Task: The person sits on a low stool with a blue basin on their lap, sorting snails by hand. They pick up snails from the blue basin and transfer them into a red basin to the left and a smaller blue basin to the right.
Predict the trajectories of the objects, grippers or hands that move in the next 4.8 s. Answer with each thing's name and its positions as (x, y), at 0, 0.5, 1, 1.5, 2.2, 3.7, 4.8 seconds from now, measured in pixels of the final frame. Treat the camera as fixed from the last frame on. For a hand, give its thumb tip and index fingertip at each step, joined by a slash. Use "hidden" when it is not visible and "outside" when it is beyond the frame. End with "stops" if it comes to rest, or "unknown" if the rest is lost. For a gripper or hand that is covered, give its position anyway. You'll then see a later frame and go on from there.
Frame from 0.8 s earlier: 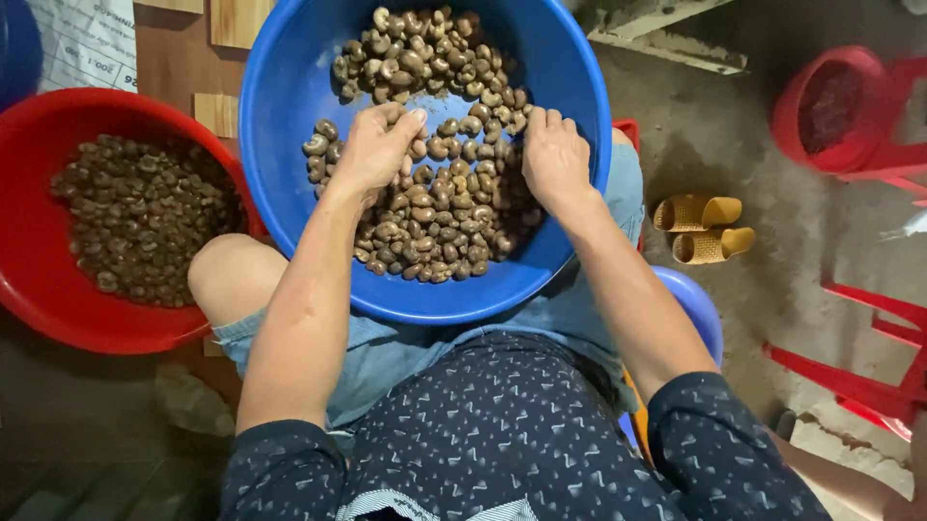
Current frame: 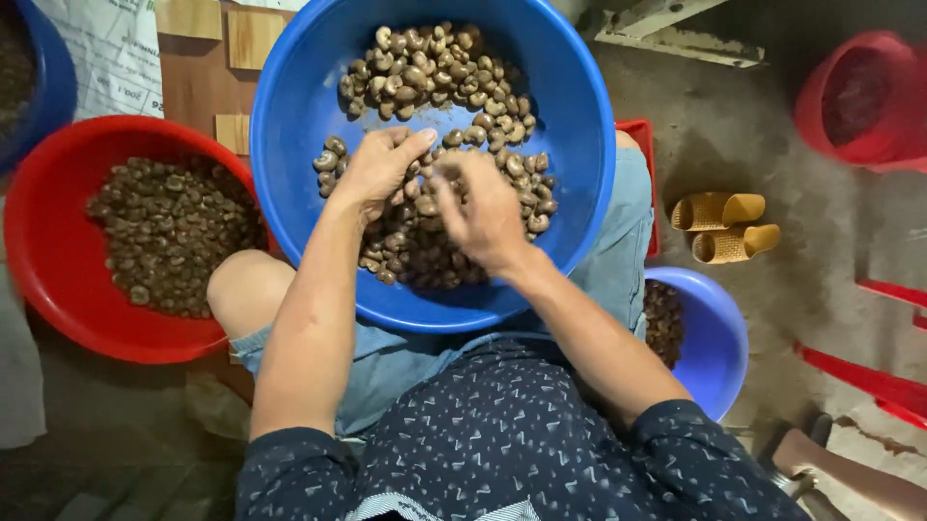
left hand: (428, 129)/(422, 156) (442, 151)/(421, 160) (431, 150)/(433, 146) (425, 146)/(420, 143) (391, 127)/(388, 117) (390, 136)/(388, 126) (473, 252)/(461, 224)
right hand: (434, 177)/(437, 163) (491, 143)/(498, 131) (456, 164)/(455, 145) (521, 142)/(525, 127) (493, 139)/(508, 103) (483, 74)/(476, 104) (466, 173)/(449, 199)

